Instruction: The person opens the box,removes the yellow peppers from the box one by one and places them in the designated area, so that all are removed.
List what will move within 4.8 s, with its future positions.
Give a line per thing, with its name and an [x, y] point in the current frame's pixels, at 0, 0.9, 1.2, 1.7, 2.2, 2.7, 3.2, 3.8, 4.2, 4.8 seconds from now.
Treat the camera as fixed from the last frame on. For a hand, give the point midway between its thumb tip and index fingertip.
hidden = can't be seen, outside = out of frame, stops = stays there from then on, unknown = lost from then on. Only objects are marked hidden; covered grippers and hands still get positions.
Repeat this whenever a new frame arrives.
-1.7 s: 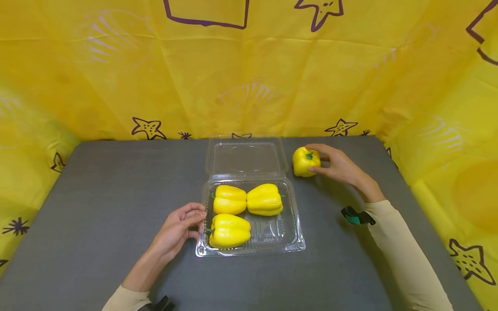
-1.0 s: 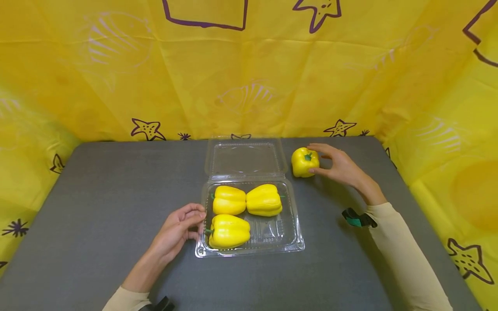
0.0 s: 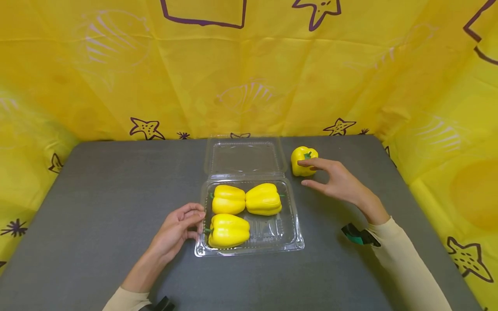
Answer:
yellow bell pepper: [263, 200] [263, 200] [263, 200] [264, 199] [264, 200] [269, 198] [271, 198] [273, 198] [274, 198] [264, 200]
right hand: [300, 175] [280, 192] [276, 196] [272, 199] [271, 200] [268, 198] [268, 198] [266, 202] [269, 200] [272, 199]

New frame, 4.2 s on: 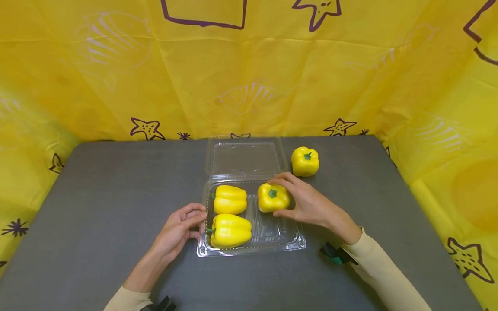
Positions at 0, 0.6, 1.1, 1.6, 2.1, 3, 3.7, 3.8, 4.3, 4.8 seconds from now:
yellow bell pepper: [274, 198] [264, 200] [265, 202] [266, 207] [264, 207] [270, 200] [275, 194] [275, 194] [277, 196] [279, 192]

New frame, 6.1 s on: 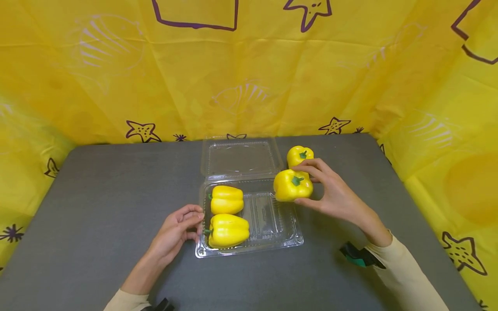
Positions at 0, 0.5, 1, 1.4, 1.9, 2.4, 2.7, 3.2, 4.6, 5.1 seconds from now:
yellow bell pepper: [293, 186] [300, 184] [308, 183] [316, 184] [323, 183] [331, 176] [332, 172] [331, 164] stops
right hand: [293, 188] [301, 185] [309, 185] [316, 185] [323, 184] [331, 176] [333, 171] [332, 162] [335, 156] [336, 159]

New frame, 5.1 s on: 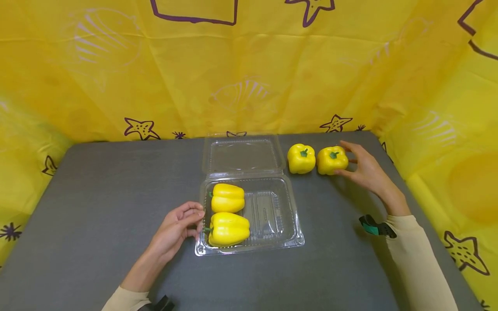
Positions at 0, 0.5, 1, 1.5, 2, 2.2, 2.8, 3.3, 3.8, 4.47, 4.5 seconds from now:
right hand: [337, 157] [337, 157] [325, 166] [309, 174] [292, 185] [285, 189] [259, 200] [245, 211] [230, 226] [214, 239] [214, 239]

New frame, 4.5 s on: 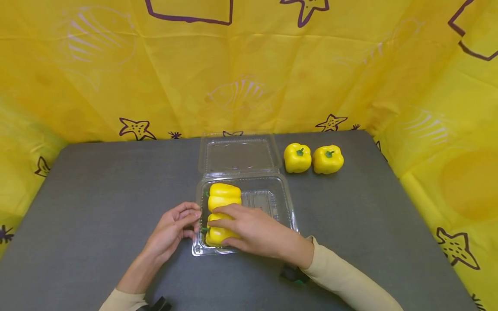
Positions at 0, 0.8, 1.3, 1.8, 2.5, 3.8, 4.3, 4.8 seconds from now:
yellow bell pepper: [226, 229] [226, 230] [227, 229] [232, 228] [246, 223] [253, 220] [257, 215] [263, 208]
right hand: [211, 239] [212, 243] [213, 242] [224, 242] [238, 229] [246, 227] [252, 222] [258, 215]

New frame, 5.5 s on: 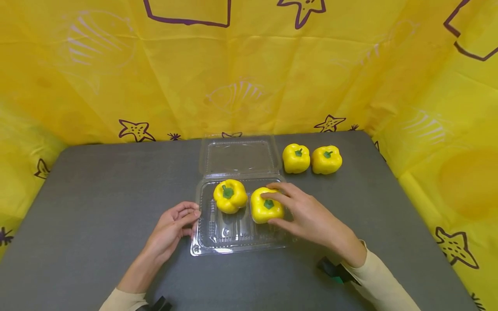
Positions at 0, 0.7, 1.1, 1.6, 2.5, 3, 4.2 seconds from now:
yellow bell pepper: [268, 206] [276, 201] [280, 198] [287, 195] [298, 188] [304, 188] [305, 189]
right hand: [264, 212] [272, 207] [277, 205] [285, 202] [297, 194] [305, 193] [305, 194]

